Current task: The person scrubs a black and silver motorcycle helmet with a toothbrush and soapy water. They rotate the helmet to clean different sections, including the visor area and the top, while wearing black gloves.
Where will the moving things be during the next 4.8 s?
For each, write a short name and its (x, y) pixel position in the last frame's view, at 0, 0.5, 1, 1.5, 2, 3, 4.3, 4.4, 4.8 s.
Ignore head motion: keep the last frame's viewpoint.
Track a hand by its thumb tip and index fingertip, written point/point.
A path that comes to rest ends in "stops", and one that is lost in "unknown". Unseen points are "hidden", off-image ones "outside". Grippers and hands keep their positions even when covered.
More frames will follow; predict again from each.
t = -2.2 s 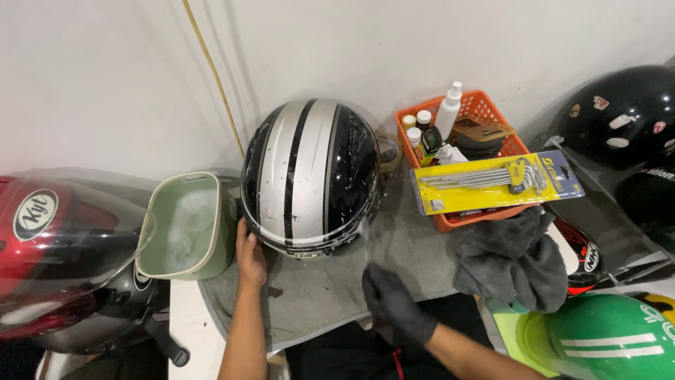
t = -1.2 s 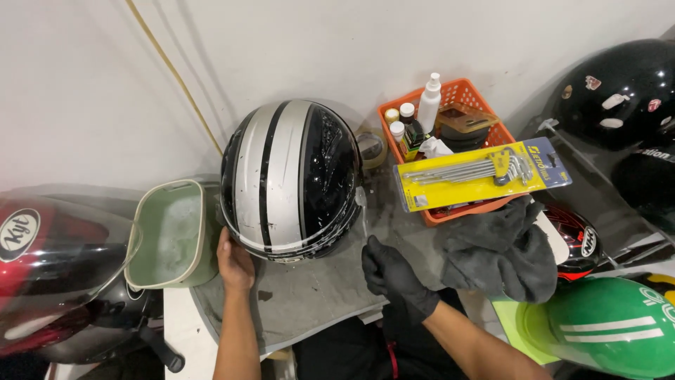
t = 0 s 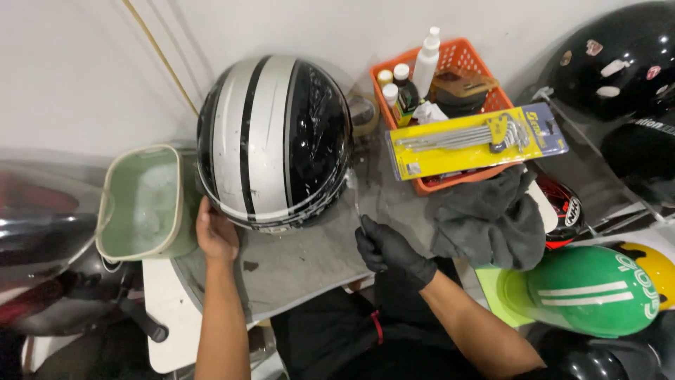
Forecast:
clear toothbrush: (355, 201) (355, 190) (358, 178) (357, 173) (348, 178) (324, 227) (289, 204) (283, 174) (301, 163)
left hand: (203, 211)/(210, 189) (203, 209)/(203, 190) (215, 210)/(221, 190) (219, 210)/(222, 190) (219, 211)/(221, 191) (225, 212)/(222, 192) (227, 215)/(221, 193) (226, 217)/(221, 194) (219, 219)/(223, 193)
right hand: (363, 213)/(371, 246) (363, 212)/(366, 233) (364, 191)/(371, 225) (363, 185)/(365, 222) (353, 190)/(355, 227) (339, 233)/(337, 238) (306, 194)/(310, 184) (311, 174)/(315, 171) (334, 165)/(338, 160)

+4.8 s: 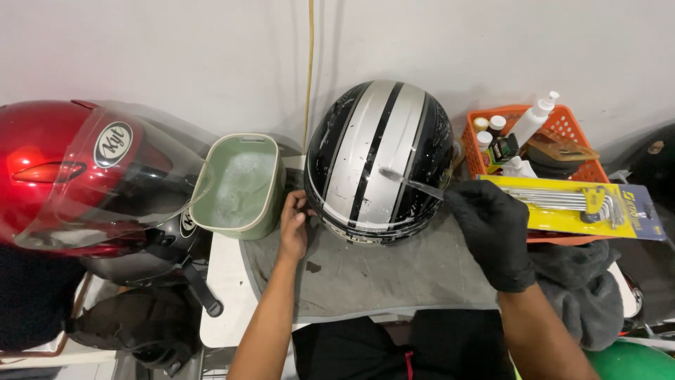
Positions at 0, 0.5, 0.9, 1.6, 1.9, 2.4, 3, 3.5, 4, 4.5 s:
clear toothbrush: (416, 185) (429, 202) (432, 193) (408, 223) (428, 196) (429, 218) (423, 188) (404, 225) (414, 216) (409, 218)
right hand: (449, 194)/(455, 190) (461, 208)/(467, 204) (463, 202)/(469, 198) (444, 216)/(451, 211) (463, 206)/(468, 204) (449, 217)/(453, 213) (448, 203)/(451, 198) (424, 227)/(424, 217) (422, 207)/(421, 198) (422, 218)/(419, 210)

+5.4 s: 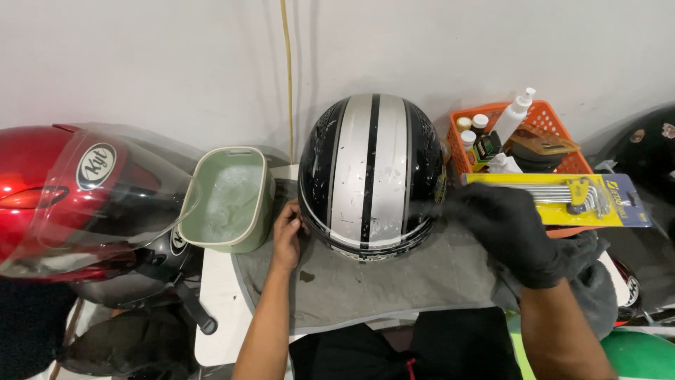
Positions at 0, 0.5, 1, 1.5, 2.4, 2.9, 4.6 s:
clear toothbrush: (432, 208) (435, 188) (417, 228) (233, 228) (229, 226) (444, 177) (434, 189)
left hand: (299, 220)/(304, 214) (299, 221)/(304, 216) (300, 220)/(302, 214) (315, 218)/(313, 209) (281, 223)/(279, 210) (305, 221)/(298, 195) (276, 201)/(288, 176)
right hand: (449, 203)/(451, 198) (459, 201)/(465, 205) (449, 235)/(446, 230) (251, 275)/(244, 254) (227, 246)/(233, 237) (451, 220)/(461, 207) (490, 226)/(483, 212)

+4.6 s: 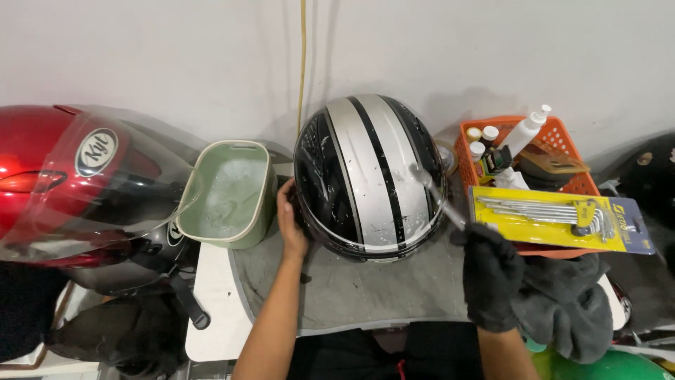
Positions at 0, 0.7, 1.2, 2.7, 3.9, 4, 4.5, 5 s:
clear toothbrush: (441, 201) (434, 244) (410, 269) (406, 288) (420, 270) (400, 280) (404, 277) (410, 275)
left hand: (281, 201)/(293, 176) (288, 210)/(297, 181) stops
right hand: (494, 243)/(489, 228) (436, 278)/(422, 270) (426, 287)/(413, 281) (394, 311)/(387, 317) (406, 309)/(399, 300) (396, 308)/(385, 314) (385, 309)/(374, 311) (398, 311)/(394, 302)

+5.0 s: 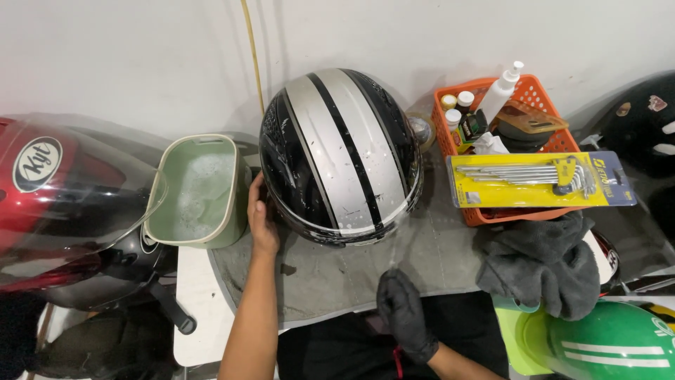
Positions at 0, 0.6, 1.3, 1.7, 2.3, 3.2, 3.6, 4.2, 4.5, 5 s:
clear toothbrush: (397, 251) (376, 264) (388, 261) (373, 261) (350, 263) (301, 242) (317, 246) (326, 248) (329, 248) (291, 230)
left hand: (259, 203)/(264, 171) (261, 203)/(263, 174) (260, 203)/(264, 174) (261, 201)/(262, 173) (337, 273)/(350, 262) (313, 256)/(327, 269) (311, 256)/(330, 272) (324, 258)/(345, 273) (330, 257)/(335, 278) (290, 244)/(304, 261)
right hand: (387, 288)/(383, 279) (373, 301)/(368, 291) (367, 304)/(369, 288) (371, 299)/(369, 287) (366, 301)/(359, 296) (430, 249)/(417, 247) stops

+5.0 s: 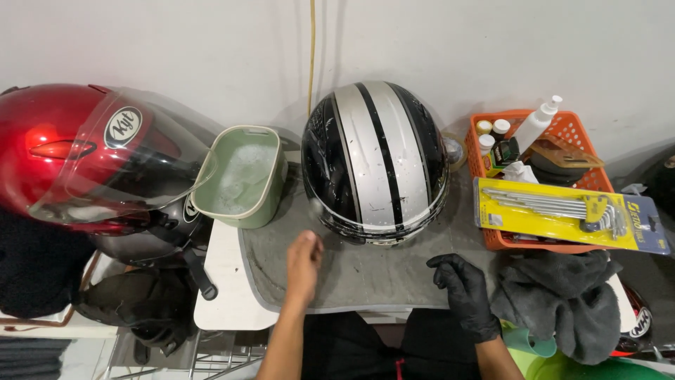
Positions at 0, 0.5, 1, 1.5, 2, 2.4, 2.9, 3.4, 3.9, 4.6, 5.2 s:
clear toothbrush: (315, 223) (325, 226) (310, 205) (303, 198) (313, 204) (326, 202) (304, 176) (319, 191) (335, 218) (303, 194) (339, 229)
left hand: (313, 235)/(323, 253) (314, 229)/(318, 247) (303, 214)/(310, 235) (301, 216)/(309, 236) (310, 225)/(317, 244) (315, 214)/(319, 234) (302, 199)/(306, 226) (308, 206)/(311, 231) (318, 225)/(317, 246) (304, 215)/(311, 235) (334, 244)/(338, 262)

